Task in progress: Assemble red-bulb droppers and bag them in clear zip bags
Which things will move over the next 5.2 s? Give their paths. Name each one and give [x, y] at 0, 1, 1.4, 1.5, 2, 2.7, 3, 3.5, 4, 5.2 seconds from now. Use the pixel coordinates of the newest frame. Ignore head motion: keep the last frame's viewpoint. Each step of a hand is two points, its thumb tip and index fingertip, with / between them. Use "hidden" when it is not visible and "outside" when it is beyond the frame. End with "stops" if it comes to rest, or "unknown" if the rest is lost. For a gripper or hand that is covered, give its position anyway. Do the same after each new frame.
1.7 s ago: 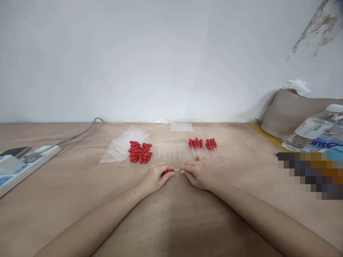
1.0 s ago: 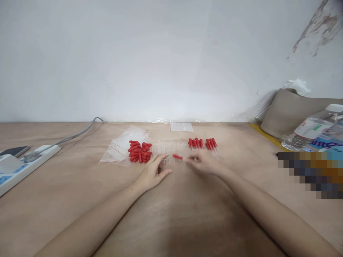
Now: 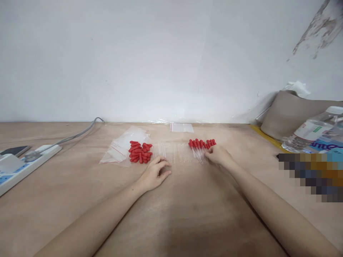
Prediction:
red rubber bulb: hidden [147, 154] [163, 163] [166, 164] [167, 165] [170, 171] [170, 173] [170, 174] [188, 140] [204, 145]
clear glass dropper tube: hidden [192, 155] [184, 159] [181, 161] [179, 165] [180, 170] [180, 173] [179, 173] [195, 148] hidden
left hand: [170, 171]/[172, 167] [148, 151]/[149, 155] [167, 162]/[165, 161] [170, 165]/[169, 159] [171, 165]/[173, 165] [173, 172]/[174, 173] [173, 175]/[173, 176] [172, 175]/[174, 174] [170, 168]/[171, 160] [170, 170]/[171, 169]
right hand: [208, 154]/[211, 159] [193, 157]/[191, 157] [190, 162]/[184, 160] [188, 163]/[183, 162] [184, 167]/[180, 167] [185, 169]/[183, 171] [185, 172]/[185, 176] [180, 171]/[183, 180] [197, 151]/[197, 155] [203, 150]/[207, 154]

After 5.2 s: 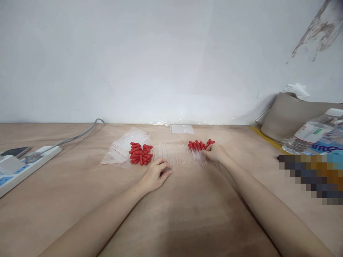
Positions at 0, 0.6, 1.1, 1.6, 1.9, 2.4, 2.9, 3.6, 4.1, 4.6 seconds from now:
red rubber bulb: hidden hidden hidden hidden [149, 157] [154, 152] [167, 165] [168, 172] [169, 173] [203, 138]
clear glass dropper tube: hidden hidden hidden hidden [198, 146] [185, 160] [179, 164] [180, 171] [179, 172] [210, 146]
left hand: [170, 171]/[172, 171] [170, 172]/[172, 170] [170, 171]/[172, 170] [158, 158]/[157, 158] [154, 158]/[153, 157] [158, 155]/[156, 156] [171, 168]/[170, 164] [172, 173]/[174, 174] [173, 174]/[175, 174] [170, 171]/[171, 163]
right hand: [203, 152]/[208, 156] [207, 153]/[207, 156] [203, 156]/[205, 157] [203, 152]/[208, 156] [199, 147]/[200, 151] [191, 163]/[187, 162] [185, 167]/[182, 168] [185, 171]/[184, 174] [182, 172]/[184, 176] [208, 147]/[206, 148]

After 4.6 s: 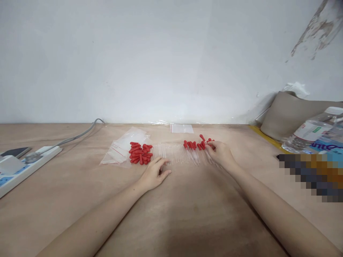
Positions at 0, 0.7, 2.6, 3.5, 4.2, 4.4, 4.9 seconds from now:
red rubber bulb: [202, 137] [200, 146] hidden hidden hidden hidden hidden
red rubber bulb: hidden hidden [143, 156] [165, 169] [168, 167] [170, 170] [172, 177]
clear glass dropper tube: hidden hidden hidden [191, 156] [181, 169] [181, 170] [182, 176]
left hand: [169, 171]/[171, 162] [170, 171]/[171, 169] [141, 159]/[141, 159] [169, 169]/[169, 170] [171, 169]/[172, 166] [173, 171]/[176, 171] [177, 178]/[177, 178]
right hand: [207, 146]/[205, 147] [198, 149]/[199, 151] [201, 154]/[203, 157] [194, 159]/[189, 156] [187, 173]/[182, 171] [187, 173]/[183, 173] [188, 174]/[187, 178]

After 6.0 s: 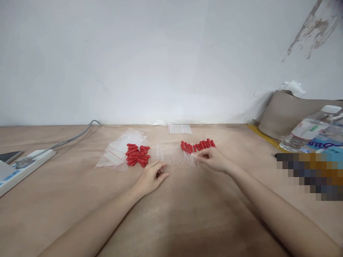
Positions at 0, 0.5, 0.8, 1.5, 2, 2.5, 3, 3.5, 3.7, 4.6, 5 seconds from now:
red rubber bulb: [187, 149] [205, 140] [198, 148] hidden hidden hidden hidden hidden hidden hidden hidden
clear glass dropper tube: [196, 156] [210, 149] hidden hidden hidden hidden hidden hidden hidden hidden hidden
red rubber bulb: hidden hidden hidden hidden [143, 160] [147, 153] [171, 167] [170, 172] [171, 175] [168, 174] [202, 138]
clear glass dropper tube: hidden hidden hidden hidden [196, 151] [192, 158] [182, 166] [180, 173] [181, 174] [177, 174] [209, 146]
left hand: [167, 173]/[170, 166] [167, 174]/[170, 172] [168, 174]/[170, 172] [161, 165]/[161, 164] [145, 163]/[146, 165] [151, 155]/[153, 155] [173, 170]/[170, 166] [174, 174]/[176, 172] [174, 176]/[177, 176] [172, 176]/[174, 174] [169, 176]/[171, 166]
right hand: [197, 159]/[197, 163] [206, 148]/[208, 146] [198, 152]/[197, 153] [196, 154]/[196, 158] [198, 154]/[196, 150] [195, 161]/[192, 158] [185, 170]/[183, 169] [184, 174]/[179, 174] [184, 174]/[178, 174] [180, 175]/[176, 177] [204, 145]/[204, 148]

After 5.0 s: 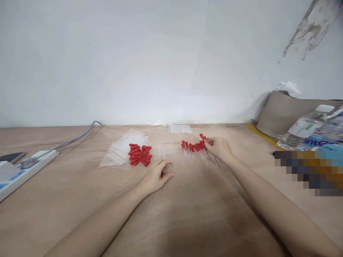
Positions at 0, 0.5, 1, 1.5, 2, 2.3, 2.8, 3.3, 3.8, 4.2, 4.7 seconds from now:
red rubber bulb: [203, 137] [201, 144] hidden hidden hidden hidden hidden hidden hidden hidden hidden
red rubber bulb: hidden hidden hidden hidden [146, 160] [147, 160] [146, 159] [172, 167] [170, 165] [170, 171] [169, 176]
clear glass dropper tube: hidden hidden hidden hidden hidden [195, 144] [190, 161] [186, 164] [181, 167] [180, 173] [180, 175]
left hand: [171, 174]/[173, 164] [172, 174]/[173, 167] [172, 174]/[173, 170] [173, 174]/[173, 171] [150, 163]/[150, 163] [150, 164]/[149, 164] [149, 165]/[145, 163] [174, 170]/[175, 164] [173, 169]/[172, 166] [173, 173]/[175, 173] [174, 178]/[176, 179]
right hand: [205, 144]/[205, 147] [198, 147]/[202, 149] [195, 149]/[198, 150] [193, 154]/[194, 158] [190, 154]/[193, 159] [196, 149]/[197, 154] [194, 166]/[190, 162] [190, 166]/[187, 166] [186, 170]/[185, 172] [185, 175]/[183, 176] [186, 174]/[185, 177]

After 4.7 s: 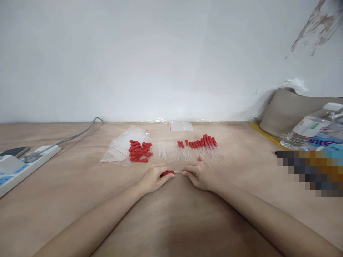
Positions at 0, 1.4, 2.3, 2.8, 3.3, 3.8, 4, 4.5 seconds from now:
red rubber bulb: [168, 173] [203, 143] hidden hidden hidden hidden hidden hidden
red rubber bulb: hidden hidden hidden [147, 152] [161, 158] [167, 162] [167, 163] [169, 169]
clear glass dropper tube: hidden hidden hidden [193, 150] [189, 156] [179, 162] [179, 164] [179, 168]
left hand: [174, 175]/[175, 175] [170, 168]/[172, 160] [160, 157]/[159, 156] [150, 153]/[149, 155] [165, 158]/[164, 161] [171, 163]/[171, 162] [172, 164]/[171, 164] [175, 171]/[175, 172]
right hand: [185, 171]/[184, 174] [202, 146]/[205, 151] [191, 147]/[193, 151] [196, 153]/[194, 152] [192, 157]/[190, 157] [183, 164]/[181, 164] [183, 166]/[180, 166] [182, 168]/[180, 170]

